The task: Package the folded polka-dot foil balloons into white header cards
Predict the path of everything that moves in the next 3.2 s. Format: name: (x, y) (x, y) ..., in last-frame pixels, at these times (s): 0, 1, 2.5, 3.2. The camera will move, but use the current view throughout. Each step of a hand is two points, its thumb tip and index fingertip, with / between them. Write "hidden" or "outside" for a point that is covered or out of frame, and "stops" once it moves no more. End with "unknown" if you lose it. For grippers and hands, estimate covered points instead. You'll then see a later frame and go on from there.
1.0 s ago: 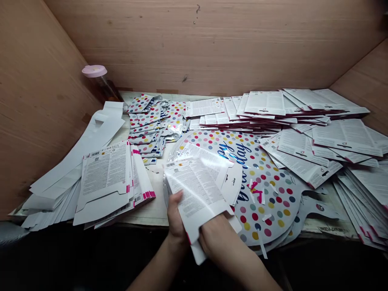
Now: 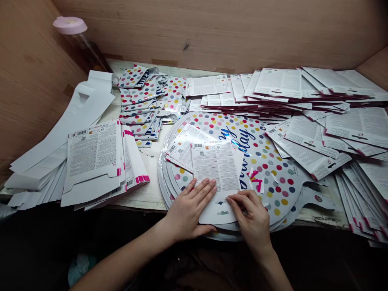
white header card sleeve: (215, 179) (213, 184) (216, 173) (362, 71)
right hand: (232, 199)/(229, 199) (230, 229)/(223, 225) (225, 200)/(236, 202) (330, 86)/(327, 93)

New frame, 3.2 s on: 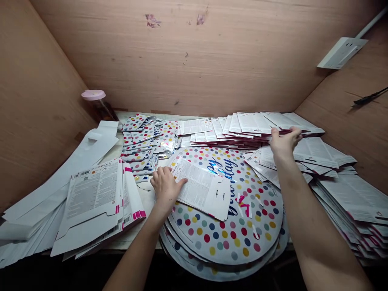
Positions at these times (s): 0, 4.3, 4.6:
white header card sleeve: (90, 204) (200, 227) (206, 218)
left hand: (185, 177)/(173, 171) (182, 227)/(208, 203) (189, 194)/(189, 188)

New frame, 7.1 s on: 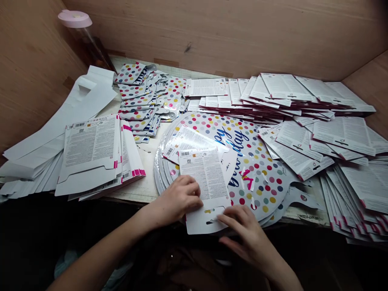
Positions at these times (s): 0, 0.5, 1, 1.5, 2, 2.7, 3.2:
white header card sleeve: (205, 186) (205, 176) (250, 95) (233, 83) (223, 84) (202, 91) (202, 91)
glossy white printed card: (197, 143) (197, 143) (197, 143) (197, 143) (197, 143) (201, 156) (198, 159)
left hand: (197, 204)/(204, 208) (194, 202)/(189, 193) (189, 161)/(168, 142) (181, 146)/(170, 135) (183, 145)/(182, 138) (179, 147)/(172, 137) (164, 138)/(163, 136)
right hand: (226, 233)/(223, 220) (214, 200)/(228, 196) (262, 117)/(265, 117) (222, 91)/(225, 85) (186, 97)/(186, 91) (202, 138)/(199, 131) (220, 160)/(221, 157)

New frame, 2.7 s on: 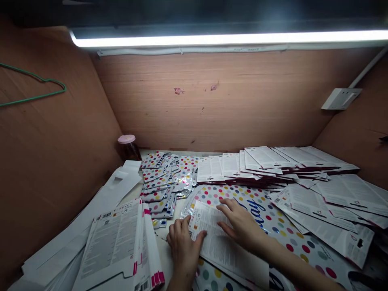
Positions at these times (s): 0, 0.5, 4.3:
white header card sleeve: (111, 247) (111, 247) (215, 287)
glossy white printed card: (226, 242) (225, 250) (199, 239)
left hand: (199, 230)/(190, 217) (190, 229)/(186, 223) (199, 269)/(224, 245)
right hand: (222, 218)/(216, 208) (249, 249)/(247, 240) unknown

